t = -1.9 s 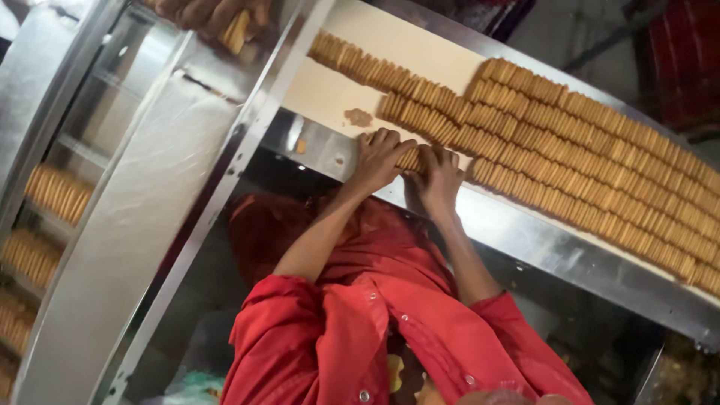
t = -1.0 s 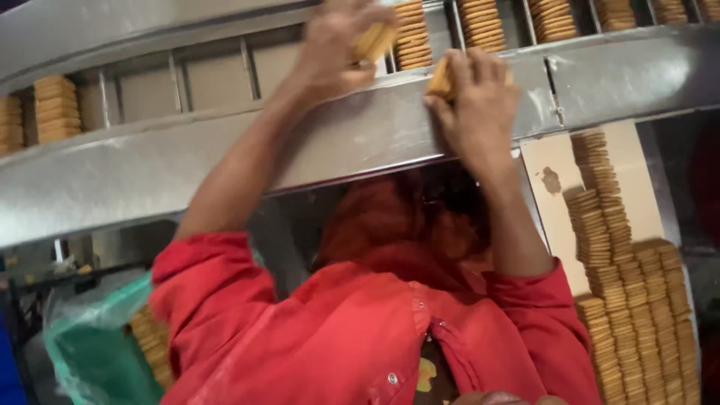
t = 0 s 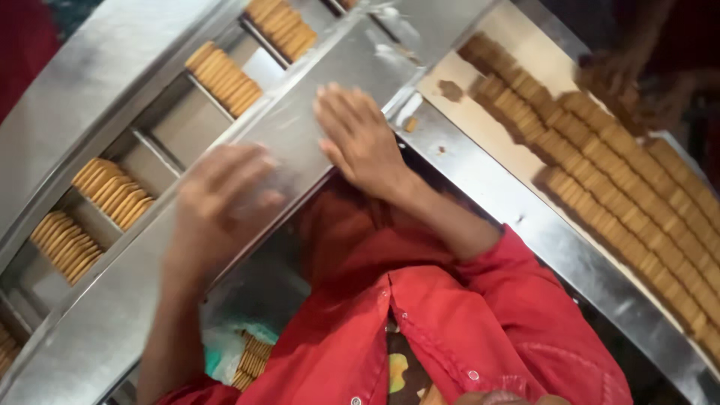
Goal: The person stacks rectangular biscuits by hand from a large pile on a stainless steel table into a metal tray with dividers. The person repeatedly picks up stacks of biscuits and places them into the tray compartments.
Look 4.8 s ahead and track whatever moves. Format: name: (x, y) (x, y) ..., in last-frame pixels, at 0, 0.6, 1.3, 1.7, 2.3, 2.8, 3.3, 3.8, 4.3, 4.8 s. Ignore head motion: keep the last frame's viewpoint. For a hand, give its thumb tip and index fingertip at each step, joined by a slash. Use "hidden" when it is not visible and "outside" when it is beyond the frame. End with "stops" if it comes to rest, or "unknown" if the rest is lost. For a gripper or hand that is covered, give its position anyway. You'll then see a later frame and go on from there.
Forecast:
stack of biscuits: hidden (462, 120) (413, 135) (438, 128) (191, 118) (162, 156) hidden hidden hidden hidden
stack of biscuits: hidden (493, 142) (451, 146) (473, 134) (274, 128) (229, 80) hidden hidden hidden hidden
stack of biscuits: hidden hidden hidden hidden hidden hidden (509, 199) (495, 182) (463, 192) (279, 162)
stack of biscuits: hidden hidden hidden hidden hidden hidden (552, 238) (569, 226) (512, 228) (288, 277)
left hand: (275, 197)/(264, 169) (453, 141)/(470, 112) (425, 157)/(434, 124) (444, 149)/(452, 113) (220, 136)/(186, 94) (175, 167)/(153, 140) (418, 234)/(437, 207) (480, 202)/(504, 172) (466, 209)/(487, 183) (305, 167)/(297, 137)
right hand: (324, 146)/(320, 103) (514, 156)/(526, 143) (423, 154)/(441, 124) (453, 148)/(465, 115) (271, 157)/(258, 107) (208, 72)/(237, 51) (388, 235)/(401, 194) (534, 229)/(556, 204) (479, 215)/(504, 190) (356, 190)/(366, 148)

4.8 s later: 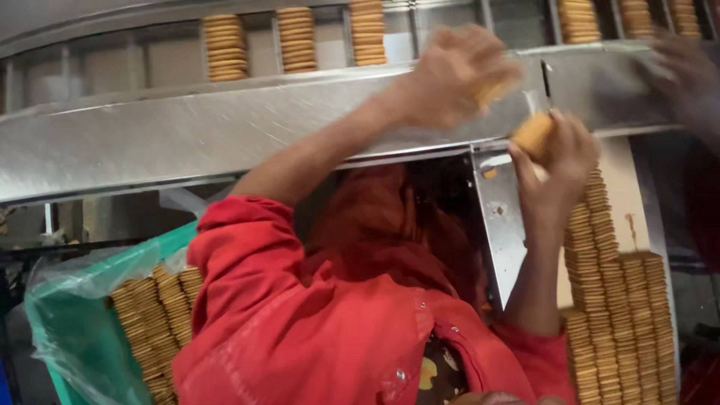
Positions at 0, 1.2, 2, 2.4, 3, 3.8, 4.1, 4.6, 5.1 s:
stack of biscuits: hidden (594, 238) (499, 204) (505, 210) (392, 135) (166, 125) (166, 125) (166, 125) hidden
stack of biscuits: hidden (565, 263) (495, 223) (509, 224) (480, 154) (318, 55) hidden hidden hidden
stack of biscuits: hidden hidden hidden hidden hidden hidden (542, 342) (542, 342) (526, 312)
left hand: (486, 106)/(519, 73) (498, 259)/(528, 249) (475, 219)/(501, 198) (490, 223)/(514, 203) (402, 147)/(426, 116) (415, 224)/(432, 221) (462, 229)/(482, 223) (473, 214)/(481, 205) (463, 249)/(497, 244)
right hand: (508, 151)/(554, 118) (550, 284)/(595, 291) (472, 231)/(503, 210) (502, 224)/(516, 212) (454, 165)/(487, 134) (394, 205)/(410, 180) (430, 291)/(431, 279) (490, 315)/(519, 316) (500, 319)/(524, 305)

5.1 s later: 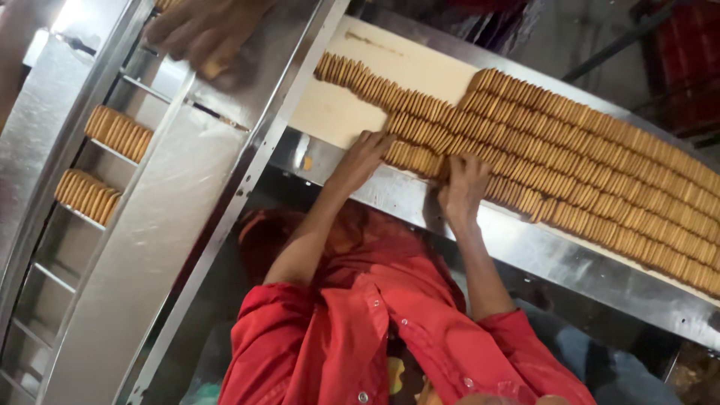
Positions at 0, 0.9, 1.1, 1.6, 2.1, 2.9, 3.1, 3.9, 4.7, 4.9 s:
stack of biscuits: (394, 152) (269, 144) (94, 232) outside (127, 223) (106, 245) (118, 216) hidden hidden hidden
stack of biscuits: (428, 163) (322, 143) (165, 177) (94, 106) hidden hidden hidden hidden hidden hidden
small bunch of biscuits: hidden hidden hidden hidden (381, 133) (264, 142) (209, 183) hidden hidden hidden
left hand: (376, 161)/(391, 134) (335, 131)/(337, 104) (218, 179)/(203, 156) (137, 233)/(107, 208) (155, 219)/(130, 210) (187, 201)/(175, 182) (188, 182)/(172, 163) (385, 186)/(399, 154) (342, 201)/(341, 171) (337, 202)/(335, 173)
right hand: (449, 184)/(452, 157) (350, 146)/(359, 101) (242, 158)/(224, 117) (151, 120)/(158, 77) (351, 127)/(349, 107) (271, 150)/(266, 122) (225, 184)/(207, 176) (411, 182)/(414, 170) (348, 198)/(355, 174) (339, 201)/(349, 174)

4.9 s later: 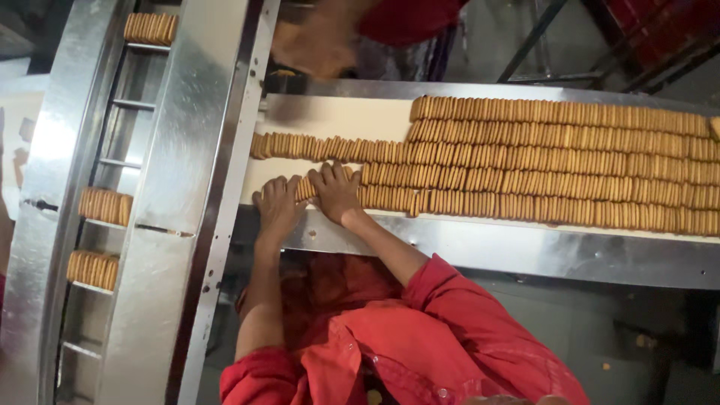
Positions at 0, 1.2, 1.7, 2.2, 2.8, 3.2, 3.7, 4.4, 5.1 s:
stack of biscuits: (290, 191) (94, 248) (81, 256) hidden hidden hidden hidden hidden hidden
stack of biscuits: (328, 180) (136, 171) hidden hidden hidden hidden hidden hidden hidden
stack of biscuits: hidden hidden (295, 210) (325, 195) (301, 206) (86, 268) hidden hidden hidden
stack of biscuits: hidden hidden (334, 224) (335, 219) (316, 212) (83, 291) hidden hidden hidden
left hand: (308, 203)/(297, 176) (136, 241)/(102, 220) (168, 212)/(144, 181) (312, 205)/(315, 176) (327, 220)/(319, 188) (119, 266)/(85, 249) (132, 274)/(108, 254) (333, 245)/(330, 220) (361, 256)/(351, 220)
right hand: (309, 201)/(311, 173) (145, 185)/(119, 163) (204, 194)/(190, 163) (388, 224)/(384, 195) (336, 216)/(335, 192) (161, 251)/(127, 225) (175, 216)/(169, 195) (401, 258)/(403, 232) (411, 248)/(403, 226)

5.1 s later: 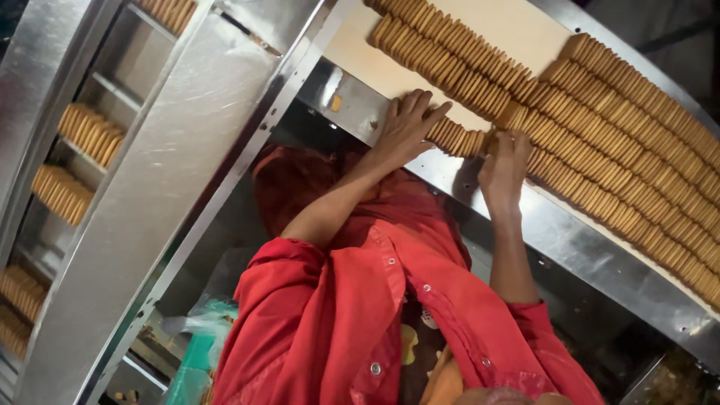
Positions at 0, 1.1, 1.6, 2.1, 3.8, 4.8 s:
stack of biscuits: (439, 132) (61, 125) (29, 188) hidden hidden hidden
stack of biscuits: (472, 143) (182, 93) (156, 50) hidden hidden hidden
stack of biscuits: hidden hidden hidden (370, 39) (36, 132) hidden
stack of biscuits: hidden hidden hidden (409, 76) (95, 82) hidden
left hand: (433, 148)/(449, 103) (97, 142)/(44, 105) (77, 185)/(51, 172) (378, 93)/(388, 49) (153, 176)/(135, 135) (410, 146)/(413, 120)
right hand: (492, 158)/(496, 132) (183, 120)/(158, 71) (238, 19)/(239, 8) (419, 118)/(435, 80) (269, 15)/outside (387, 229)/(381, 209)

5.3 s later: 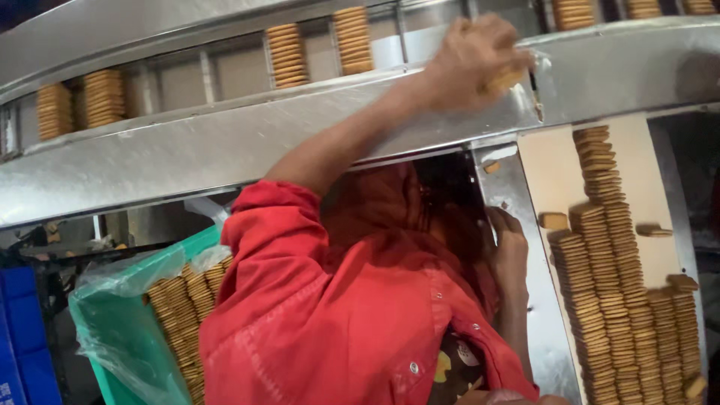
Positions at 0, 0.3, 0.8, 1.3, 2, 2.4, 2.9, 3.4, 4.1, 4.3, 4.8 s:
stack of biscuits: (499, 77) (489, 27) hidden hidden hidden hidden hidden hidden hidden hidden hidden
stack of biscuits: hidden hidden (559, 208) (541, 208) (463, 104) (286, 25) (306, 54) hidden hidden hidden hidden
stack of biscuits: hidden hidden (581, 247) (565, 247) (521, 161) (396, 14) (441, 28) hidden hidden hidden hidden
stack of biscuits: hidden hidden hidden hidden hidden hidden hidden (588, 193) (516, 173) (528, 187) (232, 55)
stack of biscuits: hidden hidden hidden hidden hidden hidden hidden (595, 238) (547, 194) (577, 212) (424, 59)
left hand: (506, 84)/(525, 71) (497, 39)/(498, 35) (508, 191)/(544, 169) (517, 199)/(551, 188) (469, 127)/(497, 105) (300, 59)/(294, 6) (327, 75)/(325, 59) (562, 198)/(613, 189) (519, 200)/(544, 172) (535, 206)/(564, 207) (257, 83)/(248, 39)
right hand: (483, 222)/(487, 206) (439, 221)/(441, 205) (542, 261)/(566, 255) (559, 275)/(589, 252) (495, 174)/(537, 140) (382, 33)/outside (468, 148)/(485, 117) (586, 264)/(622, 256) (529, 200)/(558, 177) (555, 212)/(580, 192) (412, 85)/(432, 35)

